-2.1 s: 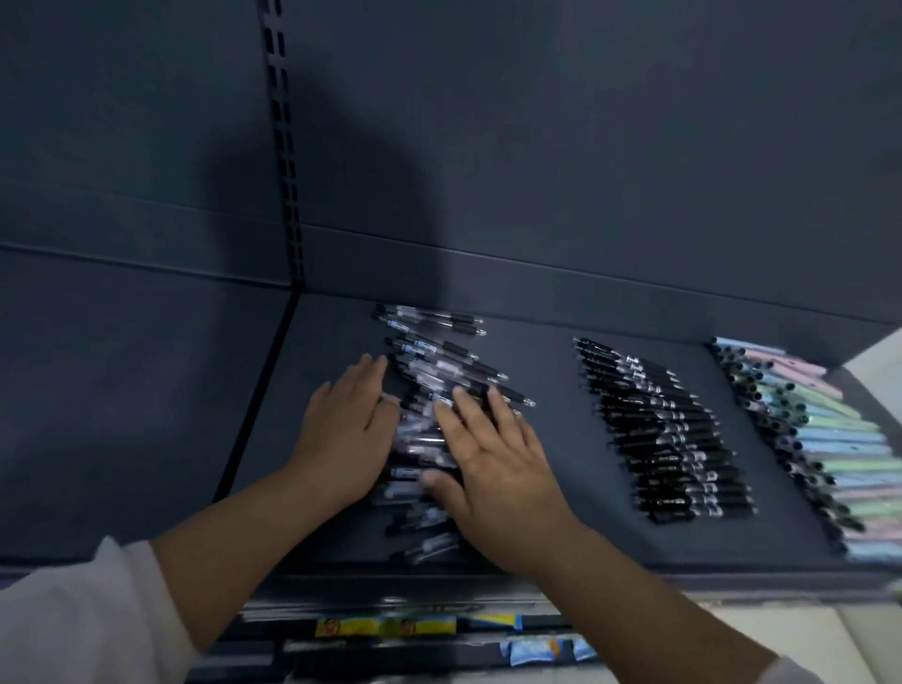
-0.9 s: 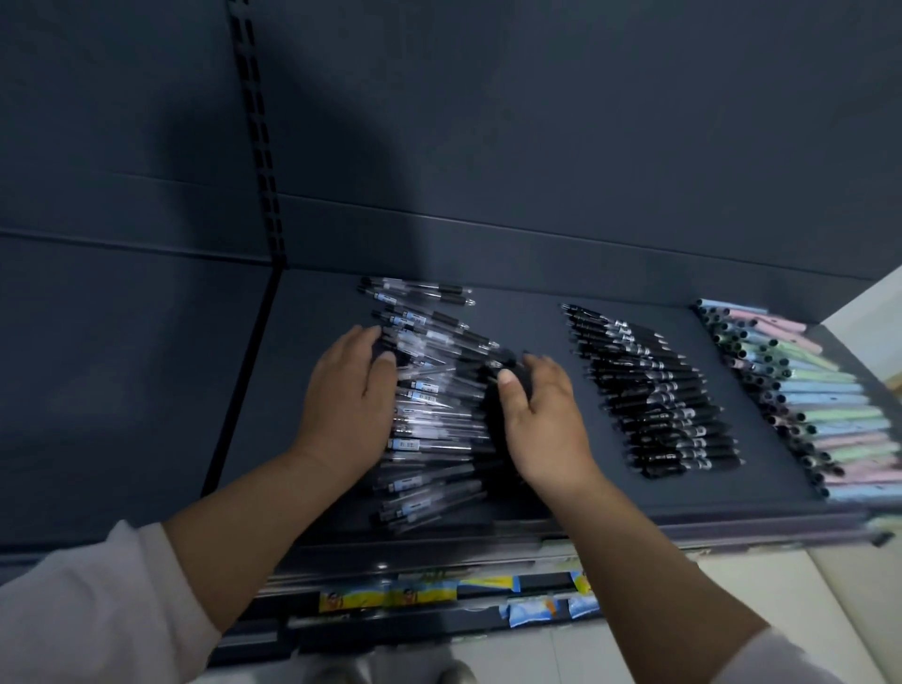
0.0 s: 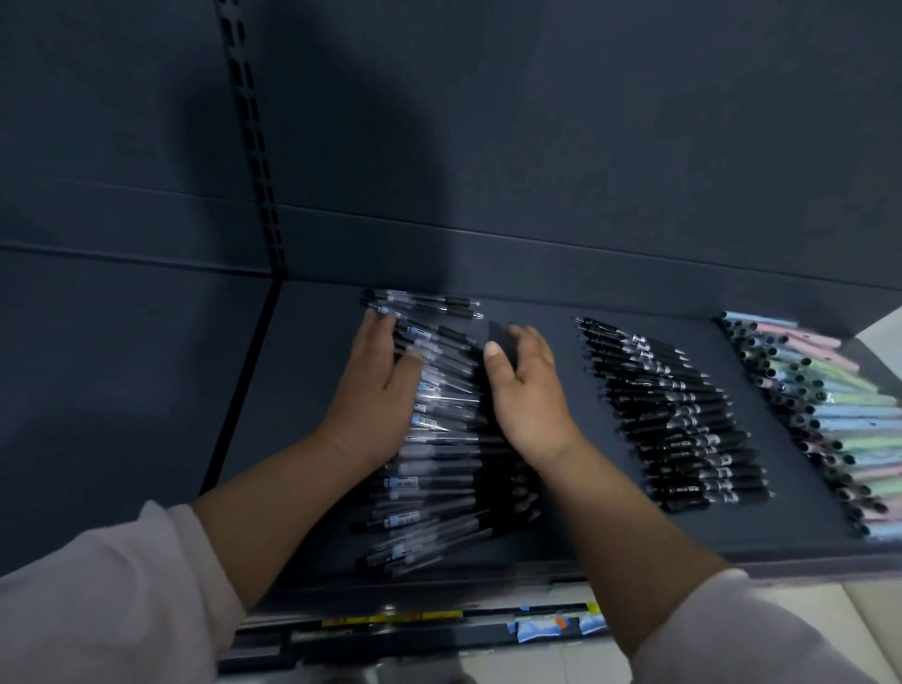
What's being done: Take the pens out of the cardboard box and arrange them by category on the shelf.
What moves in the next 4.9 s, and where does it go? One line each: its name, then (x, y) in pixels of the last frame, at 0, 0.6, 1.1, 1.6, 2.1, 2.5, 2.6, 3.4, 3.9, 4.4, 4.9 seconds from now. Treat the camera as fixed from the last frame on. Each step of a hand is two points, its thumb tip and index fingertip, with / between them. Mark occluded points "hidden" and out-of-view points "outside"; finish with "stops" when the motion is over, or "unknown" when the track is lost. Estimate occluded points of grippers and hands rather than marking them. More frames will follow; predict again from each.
pile of clear pens with black grips: (451, 423) (445, 416) (447, 427) (451, 430) (448, 409) (457, 426) (457, 430) (445, 442) (445, 442) (442, 446) (451, 434)
left hand: (414, 345)/(392, 302) (406, 299)/(386, 265) (421, 313)/(406, 289) (429, 333)/(409, 288) (474, 539)/(467, 411) (480, 558)/(456, 416) (477, 565)/(451, 421) (300, 563)/(242, 416) (94, 521)/(58, 380) (353, 399)/(336, 366) (379, 375)/(342, 339)
right hand: (489, 345)/(507, 323) (447, 308)/(451, 280) (492, 318)/(490, 302) (493, 351)/(491, 326) (473, 444)/(475, 381) (475, 457)/(483, 384) (474, 467)/(478, 395) (369, 479)/(367, 398) (240, 425)/(258, 347) (513, 403)/(527, 371) (508, 384)/(522, 350)

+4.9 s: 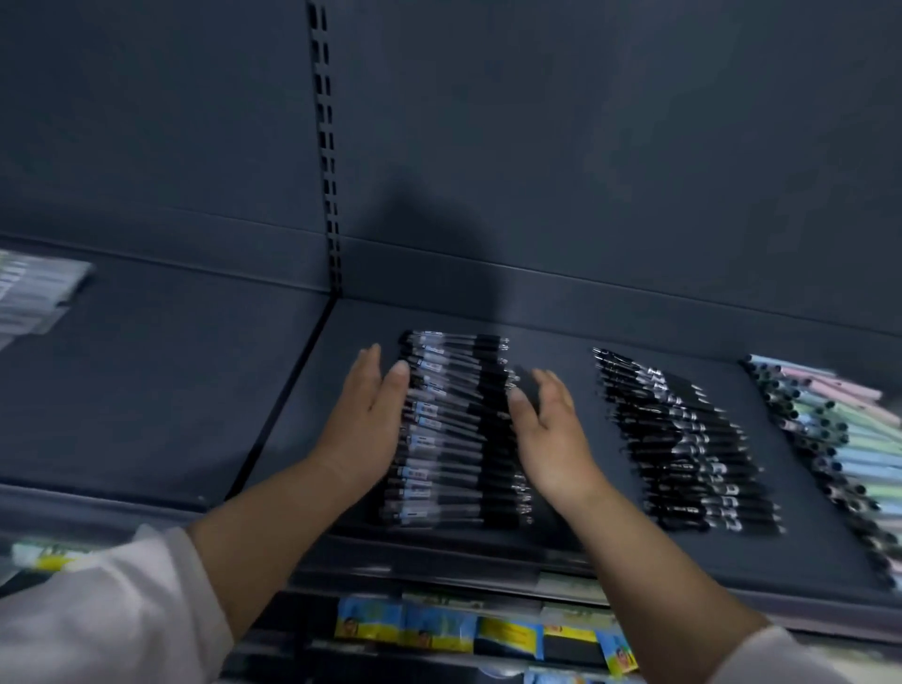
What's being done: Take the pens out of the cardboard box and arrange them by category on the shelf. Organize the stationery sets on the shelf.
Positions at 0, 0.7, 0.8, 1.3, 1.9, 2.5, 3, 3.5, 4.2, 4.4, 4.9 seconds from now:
pile of clear pens with black grips: (457, 423) (452, 426) (451, 426) (454, 434) (388, 348) (388, 348) (388, 348) (388, 348) (388, 348) (388, 348) hidden
stack of clear ruler packs with yellow tabs: (28, 290) (28, 290) (28, 290) (28, 290) (28, 290) (28, 290) (20, 307) (25, 303) (37, 311) (22, 306) outside
left hand: (399, 362)/(376, 338) (429, 340)/(428, 323) (420, 331)/(408, 314) (442, 345)/(432, 318) (364, 315)/(351, 273) outside outside outside outside outside outside
right hand: (513, 389)/(532, 365) (480, 356)/(499, 335) (492, 348)/(509, 332) (481, 351)/(487, 335) (409, 305)/(418, 287) outside/(24, 258) outside/(32, 269) outside/(10, 272) outside/(26, 260) outside/(16, 266) outside

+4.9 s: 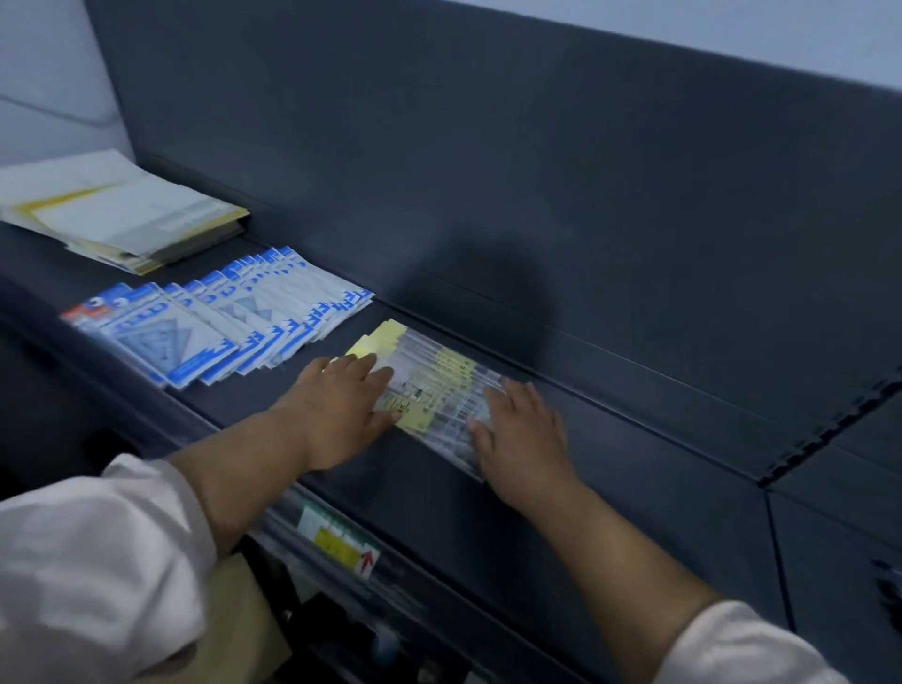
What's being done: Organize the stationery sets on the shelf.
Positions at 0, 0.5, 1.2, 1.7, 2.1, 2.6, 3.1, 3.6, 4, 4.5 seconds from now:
stack of blue and white set-square packs: (228, 316) (228, 316) (228, 316) (229, 310) (233, 317) (241, 316) (246, 328) (254, 328) (243, 322) (217, 316)
left hand: (399, 410)/(395, 357) (405, 462)/(396, 396) (259, 386)/(246, 330) (162, 294)/(131, 262) (199, 308)/(180, 285) (219, 293)/(209, 278) (259, 262)/(250, 239) (284, 254)/(274, 234) (277, 259)/(266, 221) (373, 392)/(394, 350)
right hand: (472, 414)/(487, 378) (479, 472)/(472, 447) (340, 405)/(348, 383) (212, 350)/(257, 309) (206, 346)/(273, 305) (214, 326)/(282, 294) (282, 300)/(339, 285) (302, 288)/(354, 277) (308, 293)/(351, 278) (406, 409)/(444, 376)

